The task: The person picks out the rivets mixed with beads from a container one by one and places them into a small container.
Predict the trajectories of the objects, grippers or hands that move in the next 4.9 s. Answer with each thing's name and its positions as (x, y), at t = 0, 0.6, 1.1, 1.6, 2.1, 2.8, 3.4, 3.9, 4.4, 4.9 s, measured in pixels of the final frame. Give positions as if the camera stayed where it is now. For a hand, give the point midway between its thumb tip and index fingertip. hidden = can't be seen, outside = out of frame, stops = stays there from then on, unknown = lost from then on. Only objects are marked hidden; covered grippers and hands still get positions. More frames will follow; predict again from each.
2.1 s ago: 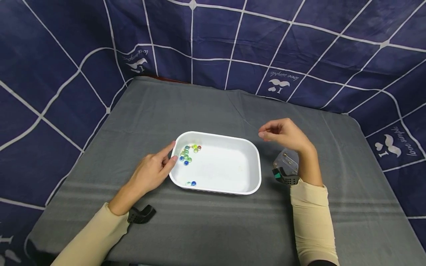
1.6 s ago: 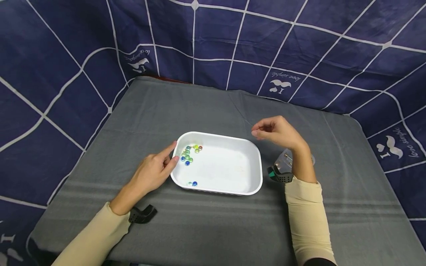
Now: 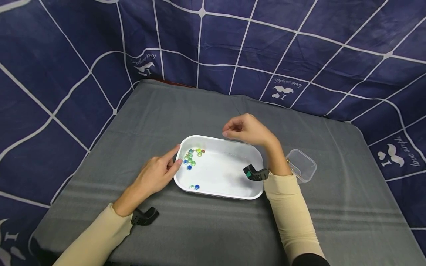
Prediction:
right hand: (222, 134) (207, 129) (197, 140) (193, 148) (192, 152) (191, 154) (193, 157) stops

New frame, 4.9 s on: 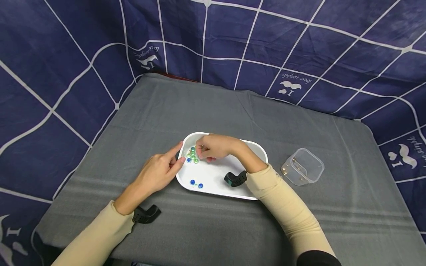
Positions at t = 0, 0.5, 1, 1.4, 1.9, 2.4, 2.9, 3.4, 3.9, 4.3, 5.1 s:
small brass rivet: hidden hidden hidden (214, 147) (229, 147) (249, 148) (268, 153) (288, 149) (306, 153) (313, 152) hidden
right hand: (197, 158) (199, 149) (204, 146) (213, 150) (230, 153) (250, 154) (271, 156) (291, 153) (308, 156) (316, 155) (321, 153)

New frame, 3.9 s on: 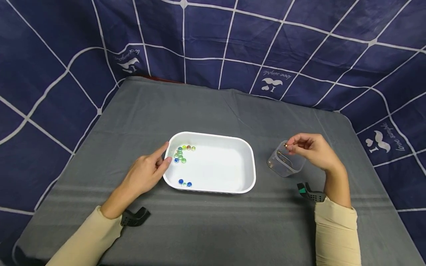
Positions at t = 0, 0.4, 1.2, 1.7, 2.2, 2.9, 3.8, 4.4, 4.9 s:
right hand: (289, 148) (296, 147) (301, 144) (299, 145) (299, 145) (295, 139) (276, 132) (257, 128) (238, 125)

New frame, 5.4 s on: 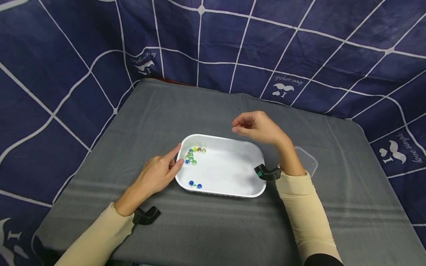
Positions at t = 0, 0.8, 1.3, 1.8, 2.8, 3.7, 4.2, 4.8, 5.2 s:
right hand: (232, 130) (205, 136) (191, 143) (187, 151) (184, 157) (189, 160) (189, 160) (190, 160) (190, 156)

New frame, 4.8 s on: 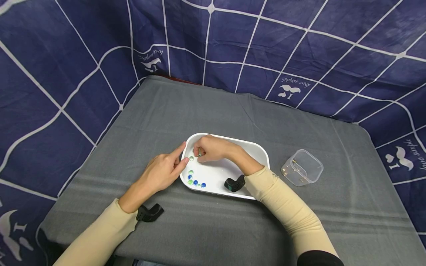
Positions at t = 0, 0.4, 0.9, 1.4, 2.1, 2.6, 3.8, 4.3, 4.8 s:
small brass rivet: hidden hidden hidden (204, 149) (210, 143) (221, 142) (253, 142) (265, 143) (277, 146)
right hand: (195, 159) (196, 155) (199, 154) (203, 152) (209, 146) (220, 144) (251, 145) (264, 146) (275, 149)

